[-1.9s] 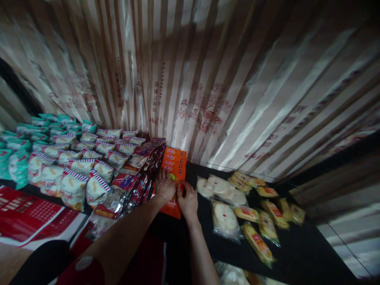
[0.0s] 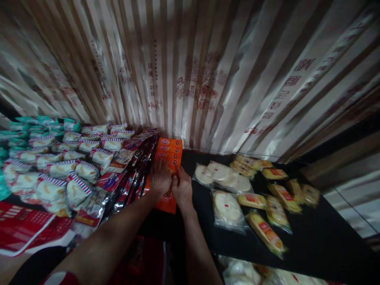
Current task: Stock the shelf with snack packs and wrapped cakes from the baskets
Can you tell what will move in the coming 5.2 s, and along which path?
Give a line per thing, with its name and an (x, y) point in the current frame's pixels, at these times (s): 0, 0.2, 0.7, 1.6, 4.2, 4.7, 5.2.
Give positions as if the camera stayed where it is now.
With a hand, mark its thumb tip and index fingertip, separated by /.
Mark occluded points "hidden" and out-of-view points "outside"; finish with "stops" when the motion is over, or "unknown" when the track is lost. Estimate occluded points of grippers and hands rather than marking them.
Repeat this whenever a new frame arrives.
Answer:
orange snack stick pack: (164, 191) (164, 191) (165, 190) (165, 189) (161, 183) stops
right hand: (176, 177)/(175, 167) (176, 174)/(178, 165) (179, 159)/(182, 154) (175, 158)/(177, 154) unknown

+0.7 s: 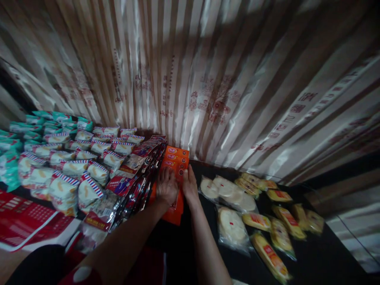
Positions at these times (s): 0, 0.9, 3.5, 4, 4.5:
orange snack stick pack: (170, 199) (170, 199) (166, 192) stops

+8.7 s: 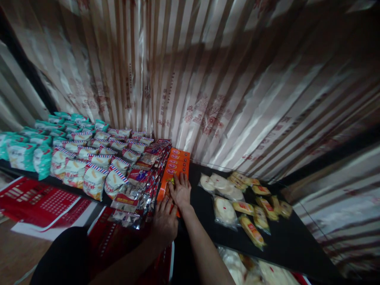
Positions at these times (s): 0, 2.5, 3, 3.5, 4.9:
orange snack stick pack: hidden hidden (127, 264) outside (177, 235)

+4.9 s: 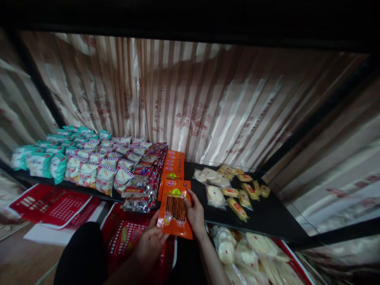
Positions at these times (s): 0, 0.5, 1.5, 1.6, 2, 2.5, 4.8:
orange snack stick pack: (176, 208) (172, 194) (171, 195) (170, 194) stops
left hand: (159, 229)/(161, 208) (162, 215)/(162, 199) unknown
right hand: (186, 198)/(187, 190) (181, 186)/(180, 180) (179, 186)/(180, 182) (180, 186)/(180, 182) (179, 186)/(180, 182) (180, 186)/(181, 182) (151, 245)/(152, 241)

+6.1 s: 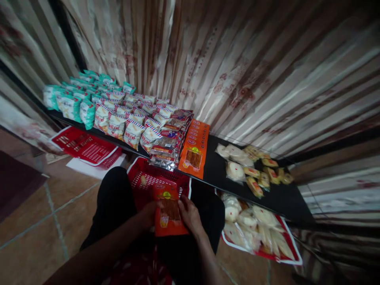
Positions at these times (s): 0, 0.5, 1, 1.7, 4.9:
orange snack stick pack: (170, 211) (189, 217) (202, 177) (195, 165) (195, 165)
left hand: (165, 207)/(172, 201) (185, 220)/(190, 208) (197, 187)/(191, 177) (194, 178)/(189, 168) unknown
right hand: (181, 200)/(180, 196) (203, 205)/(206, 196) (213, 171)/(216, 166) (205, 160)/(207, 155) (208, 168)/(204, 164)

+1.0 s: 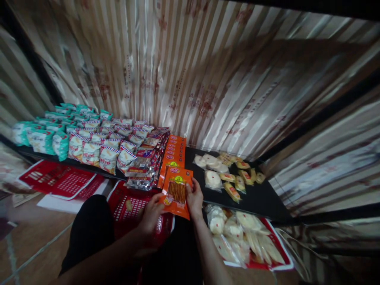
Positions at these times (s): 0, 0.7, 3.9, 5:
orange snack stick pack: (176, 192) (171, 181) stops
left hand: (168, 204)/(165, 194) (167, 195)/(165, 185) unknown
right hand: (188, 184)/(191, 178) (181, 174)/(183, 168) (182, 181)/(179, 178) (169, 162)/(174, 155)

